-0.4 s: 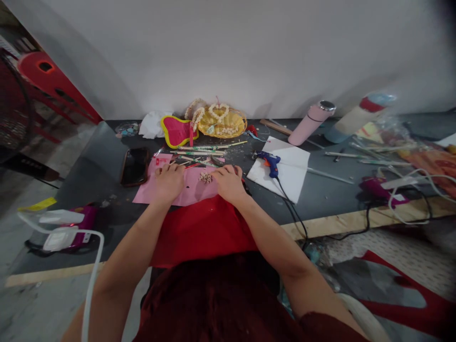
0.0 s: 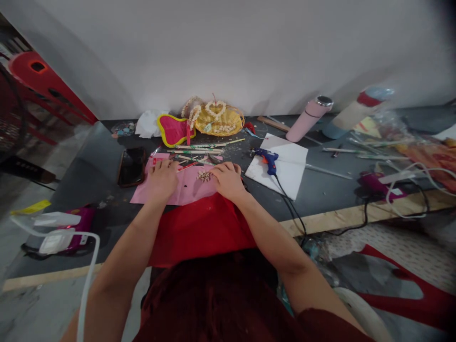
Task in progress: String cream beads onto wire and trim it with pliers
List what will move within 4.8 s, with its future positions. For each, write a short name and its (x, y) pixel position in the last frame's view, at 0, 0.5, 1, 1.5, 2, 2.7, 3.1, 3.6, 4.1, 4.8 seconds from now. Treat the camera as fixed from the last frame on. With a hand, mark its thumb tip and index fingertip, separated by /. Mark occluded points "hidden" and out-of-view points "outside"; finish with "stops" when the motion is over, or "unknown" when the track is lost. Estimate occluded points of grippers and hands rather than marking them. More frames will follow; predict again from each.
thin cream stick: hidden hidden (171, 150) (176, 173) (174, 176) (171, 178) stops
left hand: (173, 170)/(178, 164) (169, 166)/(171, 164) (157, 164)/(163, 158) (194, 174)/(198, 168) (193, 175)/(199, 169) (199, 176)/(200, 174) (197, 176)/(197, 173) stops
right hand: (215, 176)/(209, 174) (214, 175)/(208, 173) (215, 169)/(211, 159) (221, 163)/(216, 162) (217, 166)/(212, 163) (212, 170)/(211, 176) (223, 163)/(220, 162) (219, 171)/(211, 168) (217, 179)/(206, 175) (212, 179)/(206, 178)

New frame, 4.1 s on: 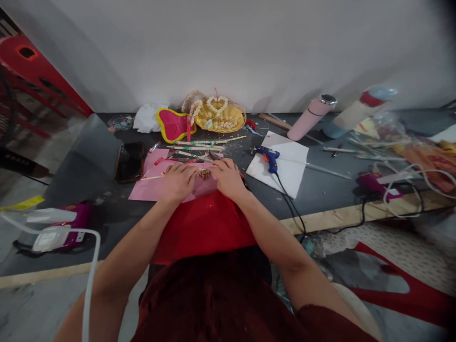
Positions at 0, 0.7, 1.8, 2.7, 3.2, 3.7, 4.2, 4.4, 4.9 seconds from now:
right hand: (218, 176)/(206, 172) (213, 177)/(206, 175) (211, 177)/(206, 176) (208, 174)/(209, 166) stops

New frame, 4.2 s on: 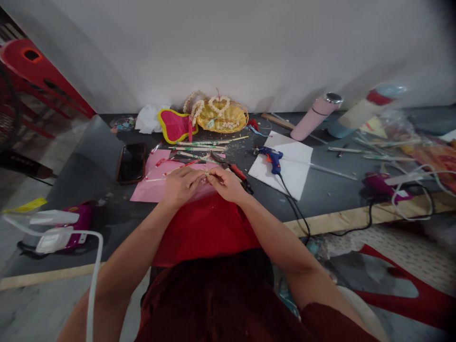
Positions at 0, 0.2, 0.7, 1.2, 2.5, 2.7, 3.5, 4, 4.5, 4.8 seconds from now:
cutting pliers with red and cream handles: (225, 163) (225, 163) (225, 163) (225, 163) (224, 165) (224, 165) (221, 155) (204, 167) stops
thin cream stick: (174, 177) (174, 177) (174, 177) (174, 178) (167, 180) (168, 181) (168, 175) (166, 168) (167, 175) (167, 176)
left hand: (203, 177)/(205, 174) (203, 177)/(205, 173) (203, 177)/(205, 174) (202, 177)/(205, 173) (200, 174)/(201, 170) (201, 175)/(202, 171) (187, 164)/(188, 160) (177, 158)/(181, 158) (182, 161)/(185, 164) (183, 162)/(186, 166)
right hand: (209, 178)/(206, 179) (209, 176)/(207, 179) (208, 176)/(206, 179) (208, 176)/(206, 179) (232, 175)/(235, 171) (232, 178)/(235, 173) (224, 175)/(217, 166) (219, 185)/(206, 169) (222, 181)/(211, 167) (219, 182)/(211, 163)

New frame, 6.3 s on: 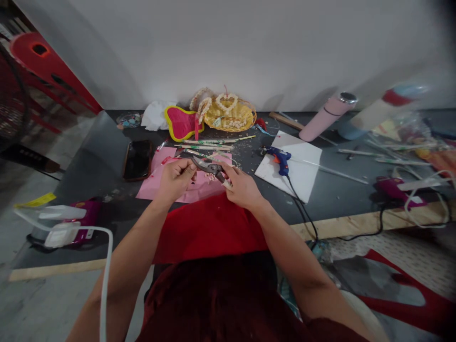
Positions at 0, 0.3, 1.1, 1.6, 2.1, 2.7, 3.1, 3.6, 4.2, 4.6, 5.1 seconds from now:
left hand: (197, 165)/(195, 177) (198, 166)/(201, 169) (200, 168)/(198, 178) (197, 166)/(197, 178) (198, 167)/(201, 175) (199, 168)/(199, 178) (200, 166)/(202, 170) (198, 166)/(202, 174) (198, 167)/(202, 173) (199, 167)/(200, 177) (193, 163)/(197, 171)

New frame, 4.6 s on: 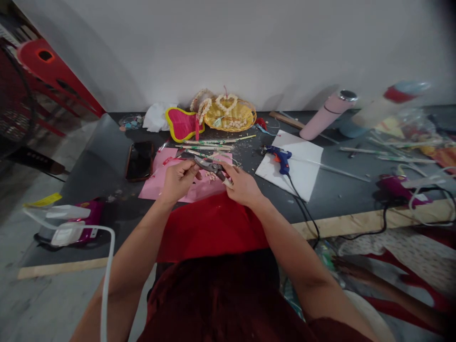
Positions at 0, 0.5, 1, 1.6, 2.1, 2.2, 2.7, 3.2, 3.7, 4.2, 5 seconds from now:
cutting pliers with red and cream handles: (215, 168) (217, 169) (235, 160) (237, 166) stops
left hand: (199, 166)/(201, 176) (193, 162)/(197, 170) (207, 173)/(209, 172) (213, 179)/(214, 178) (213, 180)/(215, 180) (213, 179)/(216, 180) (204, 170)/(204, 169) (206, 170)/(206, 169) (206, 175)/(208, 174) (208, 177)/(209, 176) (209, 178)/(211, 176)
right hand: (228, 185)/(219, 163) (227, 183)/(220, 161) (235, 171)/(244, 157) (220, 174)/(219, 185) (221, 176)/(220, 189) (221, 176)/(221, 189) (227, 169)/(224, 176) (224, 176)/(219, 174) (224, 178)/(217, 177) (223, 180)/(216, 178) (240, 175)/(242, 173)

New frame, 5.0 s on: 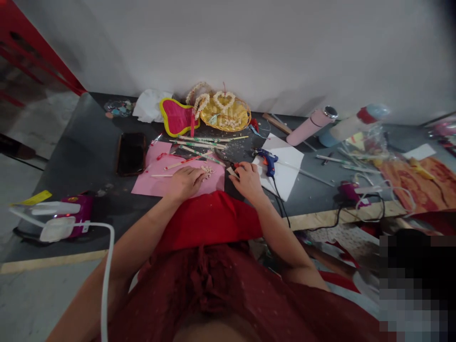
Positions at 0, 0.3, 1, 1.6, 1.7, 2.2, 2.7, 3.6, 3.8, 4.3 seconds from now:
cutting pliers with red and cream handles: (229, 165) (240, 163) (217, 157) (206, 162) (206, 163) (206, 164) (209, 166) stops
thin cream stick: (177, 176) (176, 175) (176, 167) (170, 168) (171, 168) (169, 169) (173, 173) stops
left hand: (204, 177)/(205, 174) (203, 176)/(204, 174) (195, 155)/(195, 152) (187, 154)/(189, 152) (189, 155)/(190, 155) (191, 159)/(191, 160) (194, 160)/(197, 164) (193, 160)/(195, 169) (194, 160)/(196, 166) (195, 162)/(197, 166)
right hand: (232, 175)/(234, 173) (240, 167)/(241, 171) (217, 173)/(213, 162) (217, 181)/(210, 166) (217, 182)/(209, 167) (214, 180)/(209, 167) (218, 181)/(214, 159) (218, 181)/(212, 160) (218, 180)/(213, 160) (220, 178)/(215, 158)

